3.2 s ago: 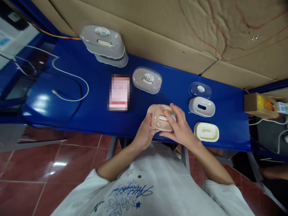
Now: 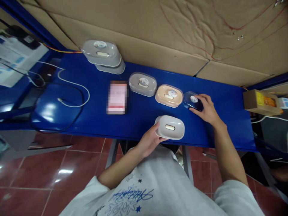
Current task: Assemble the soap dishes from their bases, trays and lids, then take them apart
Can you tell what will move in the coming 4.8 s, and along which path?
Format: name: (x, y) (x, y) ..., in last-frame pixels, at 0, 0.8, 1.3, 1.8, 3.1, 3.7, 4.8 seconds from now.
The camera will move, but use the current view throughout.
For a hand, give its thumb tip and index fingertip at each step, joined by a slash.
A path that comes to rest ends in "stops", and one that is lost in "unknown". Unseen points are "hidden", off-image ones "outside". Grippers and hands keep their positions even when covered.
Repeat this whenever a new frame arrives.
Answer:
grey slotted soap tray: (143, 85) (143, 85) (143, 85) (140, 86) (139, 101) (142, 102) (142, 102)
peach slotted soap tray: (169, 96) (169, 96) (169, 96) (169, 96) (169, 96) (168, 96) (163, 126)
light grey slotted soap tray: (170, 127) (171, 127) (190, 100) (198, 102) stops
clear lid with sticker: (170, 95) (170, 95) (170, 95) (170, 95) (170, 95) (169, 94) (174, 88)
clear lid with sticker: (193, 101) (173, 127) (192, 98) (199, 99) stops
cream soap dish base: hidden hidden hidden hidden (134, 131) (144, 127) (142, 127)
left hand: (159, 122)/(165, 119) (161, 121)/(170, 120) (151, 123)/(157, 117) (133, 120)/(141, 112) (118, 134)/(126, 125) (144, 139)/(145, 129) (157, 132)/(153, 113)
right hand: (190, 108)/(194, 96) (172, 138)/(175, 121) (178, 108)/(189, 84) (142, 100)/(139, 75) (141, 114)/(137, 97) (169, 104)/(167, 83) (166, 141)/(158, 109)

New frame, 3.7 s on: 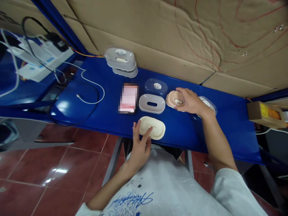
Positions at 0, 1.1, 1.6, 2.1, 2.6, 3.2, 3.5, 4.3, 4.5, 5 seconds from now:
peach slotted soap tray: (176, 100) (172, 127) (181, 110) stops
light grey slotted soap tray: (208, 106) (208, 106) (208, 106) (200, 107) (192, 126) (187, 130) (188, 130) (205, 115) stops
clear lid with sticker: (177, 99) (182, 94) stops
clear lid with sticker: (208, 104) (208, 104) (208, 104) (202, 105) (201, 125) (205, 102) stops
cream soap dish base: hidden (173, 129) (180, 141) (179, 132) stops
cream soap dish base: hidden hidden hidden hidden hidden (198, 128) (201, 127) (203, 137) (208, 139) (197, 136)
left hand: (152, 138)/(153, 129) (166, 132)/(162, 115) (185, 158)/(177, 128) (175, 142)/(172, 122) (200, 148)/(183, 110) (191, 139)/(176, 116) (195, 144)/(179, 116) (199, 162)/(187, 124) (175, 150)/(174, 130) (146, 144)/(146, 138)
right hand: (176, 108)/(176, 89) (174, 141)/(168, 111) (178, 121)/(177, 103) (195, 111)/(204, 95) (196, 139)/(199, 106) (200, 108)/(207, 91) (195, 149)/(191, 116) (196, 155)/(199, 129) (204, 148)/(209, 129) (162, 135)/(157, 123)

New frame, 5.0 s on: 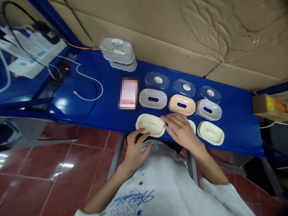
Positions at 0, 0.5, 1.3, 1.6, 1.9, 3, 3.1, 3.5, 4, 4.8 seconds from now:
grey slotted soap tray: (153, 99) (153, 99) (147, 118) (147, 122) (148, 121) (150, 118) (150, 118) (150, 127) (151, 126) (151, 93)
clear lid with sticker: (157, 80) (157, 80) (157, 80) (157, 80) (155, 84) (154, 117) (155, 118) (158, 128) (157, 126) (153, 92)
cream soap dish base: (150, 125) (140, 132) (147, 121) (148, 122) (149, 121) hidden hidden hidden hidden hidden
left hand: (149, 141)/(149, 135) (138, 137)/(142, 130) (141, 122)/(148, 120) (142, 125)/(145, 119) (143, 124)/(146, 116) (146, 128)/(150, 123) (146, 131)/(148, 120) (152, 147)/(142, 118) (153, 144)/(141, 118) (143, 115)/(141, 104)
right hand: (165, 132)/(159, 119) (147, 135)/(142, 121) (152, 134)/(144, 129) (149, 111)/(143, 105) (152, 93)/(152, 76) (154, 132)/(152, 107) (154, 135)/(153, 109) (158, 148)/(155, 125) (157, 148)/(159, 119) (152, 108)/(151, 86)

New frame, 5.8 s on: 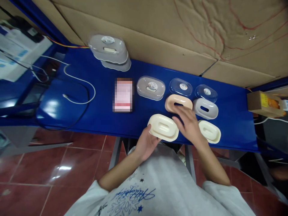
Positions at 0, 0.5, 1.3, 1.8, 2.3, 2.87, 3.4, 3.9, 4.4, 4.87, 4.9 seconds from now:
peach slotted soap tray: (179, 104) (165, 121) (160, 121) (165, 119) (161, 120) (165, 123) (166, 123) (168, 125) (169, 125) (167, 122) (167, 121)
clear lid with sticker: (181, 87) (181, 87) (179, 97) (169, 118) (168, 120) (172, 124) (173, 123) (175, 127) (175, 127) (170, 122) (171, 122)
cream soap dish base: (163, 128) (165, 122) (160, 122) hidden hidden hidden hidden hidden hidden hidden hidden
left hand: (151, 124)/(157, 120) (149, 116)/(164, 116) (145, 115)/(156, 112) (155, 114)/(165, 110) (156, 118)/(164, 112) (155, 120)/(167, 114) (157, 123)/(169, 114) (158, 129)/(169, 119) (157, 125)/(169, 117) (157, 120)/(165, 113) (157, 118)/(165, 112)
right hand: (172, 121)/(169, 111) (164, 136)/(157, 127) (173, 101)/(176, 88) (164, 130)/(165, 110) (161, 134)/(160, 118) (164, 137)/(167, 121) (165, 138)/(168, 123) (163, 140)/(166, 130) (164, 141)/(166, 130) (165, 135)/(168, 116) (165, 133)/(169, 113)

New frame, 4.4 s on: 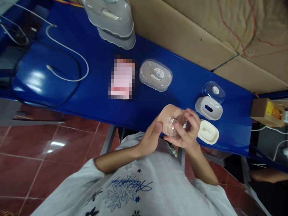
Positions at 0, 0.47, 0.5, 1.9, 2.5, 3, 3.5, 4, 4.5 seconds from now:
peach slotted soap tray: (171, 121) (169, 117) (170, 117) (188, 89) stops
light grey slotted soap tray: (209, 108) (209, 108) (209, 108) (211, 108) (179, 116) (180, 117) (179, 117) (173, 118) (180, 118)
clear lid with sticker: (176, 124) (172, 117) (173, 117) (189, 88) stops
clear lid with sticker: (214, 92) (214, 92) (214, 92) (214, 92) (214, 92) (214, 92) (214, 92) (214, 92) (204, 113)
cream soap dish base: (208, 132) (208, 132) (208, 132) (173, 120) hidden hidden (165, 123) (172, 118) (177, 119)
left hand: (158, 119)/(172, 112) (159, 113)/(168, 107) (159, 112)/(168, 106) (164, 114)/(175, 111) (160, 110)/(177, 112) (162, 111)/(178, 112) (161, 108)/(178, 108) (158, 109)/(170, 106) (166, 108)/(177, 106)
right hand: (162, 137)/(168, 126) (164, 130)/(173, 111) (164, 128)/(174, 108) (200, 117)/(205, 105) (173, 130)/(175, 119) (172, 129)/(174, 120) (174, 129)/(177, 121) (200, 109)/(214, 94) (196, 122)/(211, 103)

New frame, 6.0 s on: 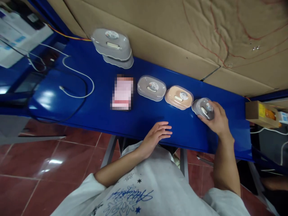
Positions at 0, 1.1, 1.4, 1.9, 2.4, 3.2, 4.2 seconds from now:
grey slotted soap tray: (152, 89) (140, 120) (141, 121) (147, 105) (150, 104) stops
peach slotted soap tray: (179, 98) (179, 98) (179, 98) (179, 98) (179, 98) (165, 131) (176, 110)
light grey slotted soap tray: (203, 109) (206, 101) stops
clear lid with sticker: (180, 97) (180, 97) (180, 97) (180, 97) (180, 97) (184, 105) (182, 94)
clear lid with sticker: (205, 107) (207, 99) stops
cream soap dish base: hidden (139, 120) (140, 122) (130, 129) (141, 128) (138, 125) (138, 125)
cream soap dish base: hidden hidden hidden hidden hidden (166, 133) (160, 139)
left hand: (165, 127)/(168, 123) (125, 122)/(139, 113) (122, 122)/(142, 115) (115, 128)/(132, 121) (137, 135)/(127, 119) (162, 137)/(154, 114) (159, 148)/(152, 121)
right hand: (199, 116)/(210, 102) (147, 97)/(147, 75) (143, 115)/(141, 87) (145, 120)/(144, 97) (164, 113)/(164, 94) (175, 120)/(182, 90) (174, 124)/(178, 103)

